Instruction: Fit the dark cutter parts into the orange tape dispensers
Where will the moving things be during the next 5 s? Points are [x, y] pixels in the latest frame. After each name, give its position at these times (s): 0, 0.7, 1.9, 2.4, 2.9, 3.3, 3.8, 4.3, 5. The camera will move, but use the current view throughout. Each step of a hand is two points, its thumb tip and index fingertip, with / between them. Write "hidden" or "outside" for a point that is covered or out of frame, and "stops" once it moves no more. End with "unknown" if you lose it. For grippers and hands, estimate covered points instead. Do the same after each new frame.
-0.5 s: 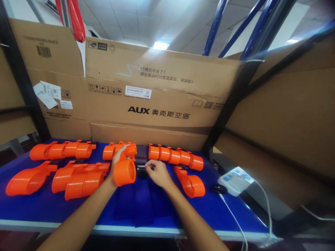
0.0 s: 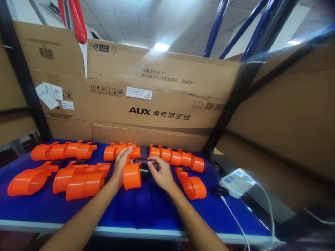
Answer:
orange tape dispenser: [132, 174] [149, 165] [98, 154] stops
orange tape dispenser: [84, 151] [84, 151] [87, 152] [89, 151] [99, 134] [139, 174] [150, 178] [143, 181] [145, 182]
dark cutter part: hidden hidden hidden hidden [103, 119] [122, 132] [146, 149] [146, 153] [146, 154]
left hand: [131, 148]/[131, 151] [150, 179]/[151, 155] [90, 155]/[97, 141] [88, 154]/[99, 141] [99, 145]/[110, 128] [138, 181]/[152, 159] [146, 153]/[142, 141] [144, 154]/[144, 145] [145, 156]/[144, 147]
right hand: [148, 163]/[147, 159] [153, 165]/[152, 153] [161, 159]/[150, 157] [161, 159]/[150, 159] [156, 162]/[147, 163] [152, 159]/[150, 166] [152, 158]/[151, 164] [150, 162]/[149, 161] [151, 163]/[150, 169]

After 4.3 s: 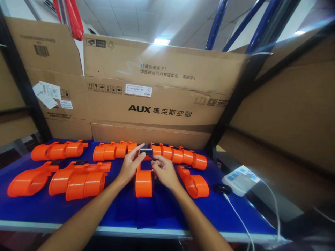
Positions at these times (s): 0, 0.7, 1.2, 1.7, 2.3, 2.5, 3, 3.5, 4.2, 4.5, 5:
orange tape dispenser: [143, 181] [145, 181] [137, 180] [136, 179] [140, 185] [143, 187] [146, 191] [143, 186] [146, 186] [143, 187] [144, 191]
dark cutter part: [147, 151] [146, 153] [144, 147] [141, 147] [143, 154] [146, 156] [147, 159] [144, 157] [144, 158] [143, 156] [146, 159]
left hand: [145, 153]/[145, 144] [146, 155]/[145, 145] [139, 150]/[143, 145] [137, 150]/[139, 146] [143, 154]/[141, 150] [146, 156]/[146, 152] [151, 163]/[150, 158] [147, 157]/[146, 156] [148, 158]/[147, 156] [148, 158]/[146, 156] [149, 160]/[149, 159]
right hand: [151, 161]/[150, 160] [152, 162]/[151, 168] [149, 165]/[148, 162] [162, 177]/[158, 177] [152, 163]/[152, 157] [151, 164]/[151, 156] [153, 166]/[150, 159] [152, 165]/[150, 153] [154, 169]/[149, 157] [153, 167]/[149, 156] [153, 166]/[151, 160]

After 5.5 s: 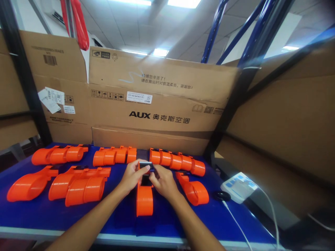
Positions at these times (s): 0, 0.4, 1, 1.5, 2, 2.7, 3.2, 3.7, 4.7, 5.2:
orange tape dispenser: [144, 197] [144, 197] [139, 188] [139, 189] [141, 201] [131, 188] [132, 190] [135, 193] [133, 192] [137, 185]
dark cutter part: [146, 165] [146, 165] [137, 158] [137, 159] [149, 168] [152, 162] [148, 173] hidden hidden hidden
thin metal blade: hidden hidden hidden hidden hidden [135, 156] [138, 158] [141, 159] [148, 162] [142, 170]
left hand: [149, 166]/[149, 165] [149, 166]/[148, 164] [141, 158]/[140, 158] [141, 159]/[140, 159] [149, 166]/[149, 167] [132, 151]/[138, 164] [135, 152]/[142, 160] [137, 156]/[142, 160] [139, 158]/[139, 161] unknown
right hand: [153, 172]/[149, 169] [152, 170]/[148, 169] [160, 164]/[158, 163] [158, 175]/[155, 174] [150, 174]/[146, 164] [155, 166]/[154, 160] [148, 175]/[146, 170] [151, 167]/[148, 165] [154, 161]/[154, 162] [148, 169]/[146, 169]

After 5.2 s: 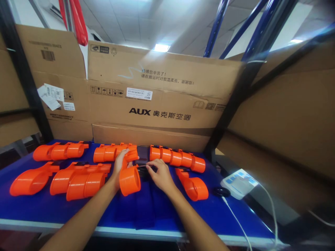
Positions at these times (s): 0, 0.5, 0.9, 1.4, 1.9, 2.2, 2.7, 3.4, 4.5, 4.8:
orange tape dispenser: [137, 180] [141, 174] [145, 168] [133, 155] [91, 142] [89, 148] [89, 153] stops
orange tape dispenser: [75, 151] [75, 151] [75, 151] [75, 151] [76, 149] [76, 149] [76, 148] [88, 128] [144, 178] [143, 181]
dark cutter part: hidden hidden hidden hidden hidden hidden hidden [94, 116] [149, 152] [148, 153]
right hand: [148, 165]/[146, 166] [149, 169]/[148, 156] [146, 174]/[146, 157] [157, 163]/[151, 154] [159, 159]/[152, 156] [158, 159]/[152, 160] [158, 160]/[152, 164] [156, 161]/[152, 165] unknown

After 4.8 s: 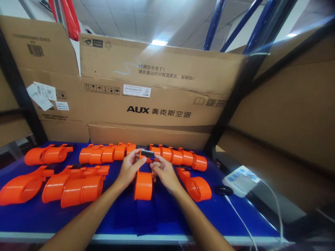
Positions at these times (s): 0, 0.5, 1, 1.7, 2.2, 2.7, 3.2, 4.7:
orange tape dispenser: [143, 183] [142, 185] [145, 187] [132, 179] [136, 184] [145, 194] [144, 196] [141, 192]
dark cutter part: [148, 153] [146, 154] [147, 155] [139, 149] [141, 153] [144, 161] [145, 161] [142, 160]
left hand: [146, 157]/[144, 149] [144, 157]/[143, 151] [146, 159]/[145, 154] [135, 153]/[137, 154] [139, 156]/[139, 154] [148, 163]/[147, 159] [148, 164]/[147, 160] [146, 162]/[144, 159]
right hand: [150, 163]/[150, 154] [150, 167]/[151, 170] [153, 166]/[154, 171] [159, 173]/[157, 175] [159, 166]/[157, 168] [151, 166]/[150, 158] [151, 168]/[149, 160] [152, 170]/[148, 157]

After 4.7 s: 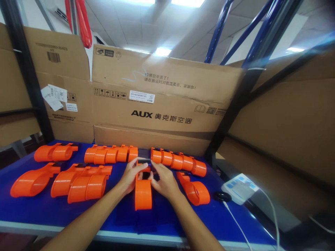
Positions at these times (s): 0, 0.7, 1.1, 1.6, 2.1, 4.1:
orange tape dispenser: [143, 192] [147, 193] [146, 196] [147, 198] [148, 198] [133, 186]
dark cutter part: [144, 162] [145, 162] [146, 164] [146, 165] [146, 165] [151, 165]
left hand: [148, 164]/[146, 161] [149, 164]/[147, 161] [148, 165]/[148, 164] [149, 168]/[149, 165] [148, 167]/[148, 165] [132, 150]/[139, 161]
right hand: [153, 172]/[149, 159] [153, 173]/[148, 160] [152, 171]/[151, 163] [152, 171]/[149, 167] [153, 170]/[148, 168] [152, 167]/[152, 161]

